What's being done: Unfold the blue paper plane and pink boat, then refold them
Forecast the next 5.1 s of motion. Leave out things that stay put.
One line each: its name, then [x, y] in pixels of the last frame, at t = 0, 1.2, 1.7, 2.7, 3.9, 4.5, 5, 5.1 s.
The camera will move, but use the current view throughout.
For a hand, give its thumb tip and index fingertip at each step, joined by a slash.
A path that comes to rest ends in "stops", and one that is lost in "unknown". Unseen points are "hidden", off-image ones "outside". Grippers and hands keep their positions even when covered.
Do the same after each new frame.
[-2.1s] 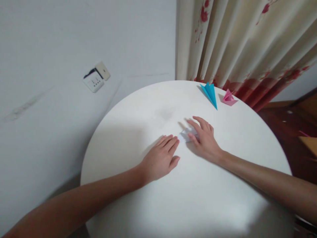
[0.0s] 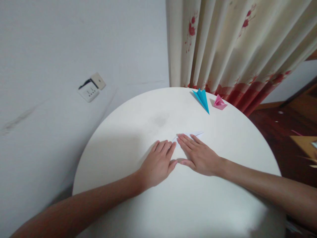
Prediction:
white folded origami paper: [176, 138] [187, 166] [183, 169] [174, 154] [172, 157] [171, 157] [169, 156] [168, 155]
left hand: [176, 161]/[178, 146] [176, 166]/[179, 151] [180, 166]/[180, 149] [172, 143]/[177, 147] [170, 142]/[174, 150] [169, 141]/[171, 152] [165, 138]/[174, 139] [165, 139]/[175, 140]
right hand: [180, 163]/[177, 140] [189, 157]/[186, 155] [186, 156]/[184, 152] [176, 143]/[180, 148] [173, 145]/[170, 148] [172, 148]/[170, 146] [174, 139]/[172, 146] [168, 148]/[171, 156]

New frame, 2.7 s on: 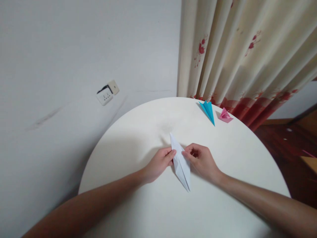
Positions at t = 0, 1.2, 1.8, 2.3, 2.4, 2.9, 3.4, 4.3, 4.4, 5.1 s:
white folded origami paper: [180, 162] [178, 164] [177, 164] [174, 163] [174, 162] [176, 164] [174, 168] [173, 172] [173, 173] [174, 176]
left hand: [178, 151]/[183, 155] [177, 149]/[180, 157] [176, 148]/[177, 159] [173, 145]/[180, 147] [173, 146]/[181, 148] [174, 147]/[184, 151] [175, 148]/[187, 153] [179, 151]/[184, 149] [178, 150]/[185, 151] [172, 147]/[179, 149]
right hand: [182, 151]/[186, 156] [179, 153]/[176, 155] [178, 156]/[176, 153] [181, 147]/[178, 154] [175, 155]/[176, 163] [177, 154]/[179, 170] [174, 159]/[173, 168] [172, 161]/[173, 170] [172, 162]/[173, 171] [172, 166]/[174, 174]

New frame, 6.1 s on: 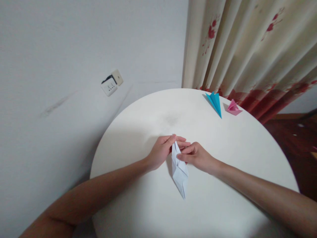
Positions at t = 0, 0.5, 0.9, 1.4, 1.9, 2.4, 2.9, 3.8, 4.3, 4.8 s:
white folded origami paper: [179, 167] [179, 168] [178, 167] [177, 167] [177, 168] [178, 168] [178, 168] [177, 167] [174, 172] [174, 171]
left hand: [178, 134]/[186, 141] [179, 137]/[186, 143] [181, 137]/[185, 141] [179, 137]/[187, 140] [179, 136]/[187, 140] [178, 137]/[187, 141] [179, 137]/[186, 138] [181, 142]/[188, 141] [183, 145]/[188, 146] [185, 145]/[189, 146]
right hand: [176, 157]/[180, 166] [176, 157]/[182, 167] [176, 155]/[182, 166] [175, 157]/[184, 168] [175, 157]/[182, 169] [176, 158]/[182, 169] [176, 158]/[183, 169] [179, 150]/[177, 161] [179, 154]/[175, 155] [178, 154]/[175, 154]

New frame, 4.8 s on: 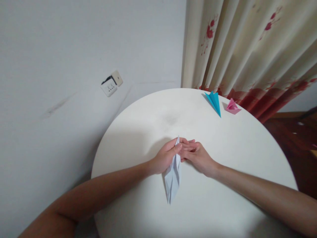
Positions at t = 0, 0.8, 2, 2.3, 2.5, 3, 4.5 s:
white folded origami paper: [174, 170] [175, 168] [176, 159] [176, 157] [175, 155] [171, 146] [178, 148]
left hand: [184, 144]/[188, 145] [183, 145]/[190, 140] [179, 137]/[185, 138] [183, 142]/[188, 141] [179, 138]/[184, 137] [172, 131]/[177, 130] [183, 141]/[186, 137]
right hand: [177, 153]/[175, 153] [176, 153]/[178, 161] [176, 155]/[179, 164] unknown

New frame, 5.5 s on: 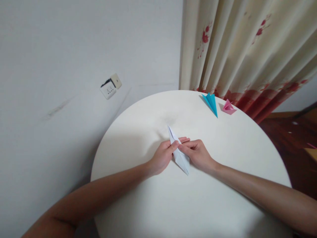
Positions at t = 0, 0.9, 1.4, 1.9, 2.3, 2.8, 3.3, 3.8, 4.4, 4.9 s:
white folded origami paper: [178, 151] [178, 157] [177, 161] [177, 163] [177, 160] [177, 160] [177, 160] [179, 162] [179, 164] [178, 166]
left hand: [181, 141]/[188, 140] [178, 139]/[186, 140] [177, 137]/[186, 141] [175, 136]/[185, 142] [181, 145]/[190, 147] [176, 138]/[186, 139] [174, 136]/[178, 141] [177, 139]/[178, 145] [177, 138]/[181, 144] [177, 141]/[184, 144]
right hand: [179, 146]/[178, 155] [175, 154]/[177, 162] [174, 157]/[180, 166] [175, 159]/[176, 165] [175, 156]/[174, 161] [175, 157]/[174, 163] [173, 156]/[178, 164] [175, 148]/[171, 159] [175, 150]/[172, 161] [173, 156]/[179, 165]

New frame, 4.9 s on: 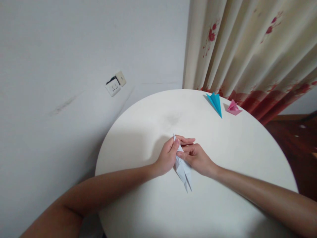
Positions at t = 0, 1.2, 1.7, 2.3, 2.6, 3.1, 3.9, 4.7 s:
white folded origami paper: [181, 165] [180, 166] [181, 167] [181, 167] [182, 168] [184, 166] [185, 159] [184, 151]
right hand: [177, 154]/[182, 164] [176, 155]/[187, 166] [175, 155]/[184, 166] [175, 156]/[182, 167] [176, 159]/[175, 167] [178, 155]/[176, 162] [180, 147]/[174, 154] [180, 151]/[177, 155]

